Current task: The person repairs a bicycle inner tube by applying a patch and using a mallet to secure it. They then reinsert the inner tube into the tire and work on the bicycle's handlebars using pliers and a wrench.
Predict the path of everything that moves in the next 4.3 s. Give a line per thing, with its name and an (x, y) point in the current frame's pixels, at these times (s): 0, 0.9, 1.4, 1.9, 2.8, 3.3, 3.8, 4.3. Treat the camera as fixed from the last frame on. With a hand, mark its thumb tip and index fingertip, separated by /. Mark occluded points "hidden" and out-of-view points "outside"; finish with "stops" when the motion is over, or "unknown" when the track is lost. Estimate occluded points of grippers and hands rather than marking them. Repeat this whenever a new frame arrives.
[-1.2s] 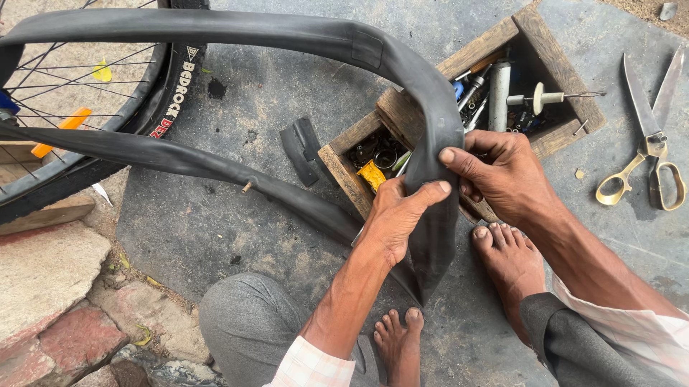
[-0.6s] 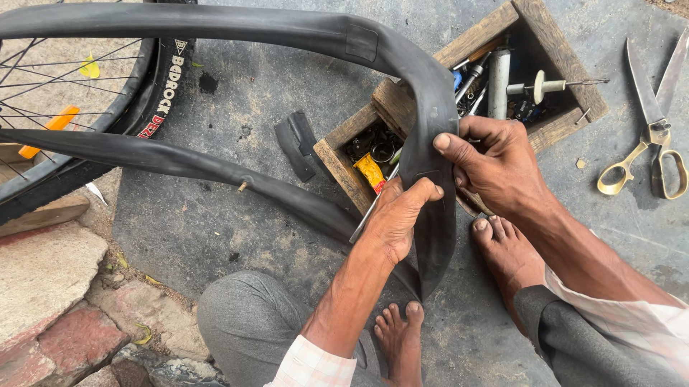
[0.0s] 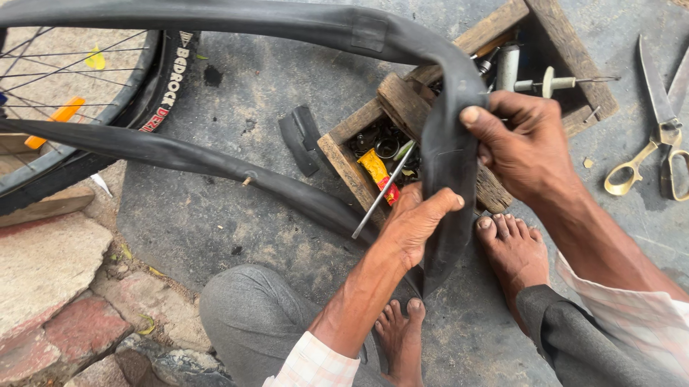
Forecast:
black rubber inner tube: (431, 59) outside stops
blue bicycle with knobby front tire: (70, 86) (70, 86) (70, 86) outside outside outside outside outside
dark worn wooden plank: (418, 118) (443, 146) (446, 155) (482, 188) stops
left hand: (457, 201)/(461, 194) (125, 191)/(136, 188) (87, 203)/(46, 230) outside outside outside outside outside
right hand: (466, 116)/(460, 121) (479, 161)/(491, 132) (517, 155)/(513, 145) (477, 212)/(488, 212) outside outside outside outside

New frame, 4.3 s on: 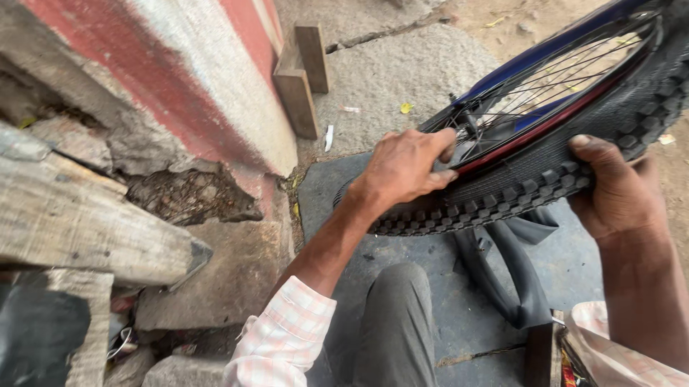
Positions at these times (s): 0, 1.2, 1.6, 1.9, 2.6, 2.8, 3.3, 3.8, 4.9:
blue bicycle with knobby front tire: (517, 129) (518, 136) (520, 133) (512, 134) (583, 165) (586, 158) (580, 166) (555, 173) (562, 143)
left hand: (451, 178)/(440, 157) (451, 177)/(437, 170) (417, 188)/(404, 183) (405, 186)/(390, 188) (574, 181)/(550, 170) (567, 200)/(553, 195) (590, 245)/(557, 188) (527, 174)/(516, 188) (500, 193)/(487, 187)
right hand: (577, 139)/(576, 124) (579, 141)/(580, 121) (586, 139)/(604, 129) (404, 237)/(429, 205) outside (687, 133)/outside (604, 223)/(606, 182) (601, 225)/(615, 185) outside

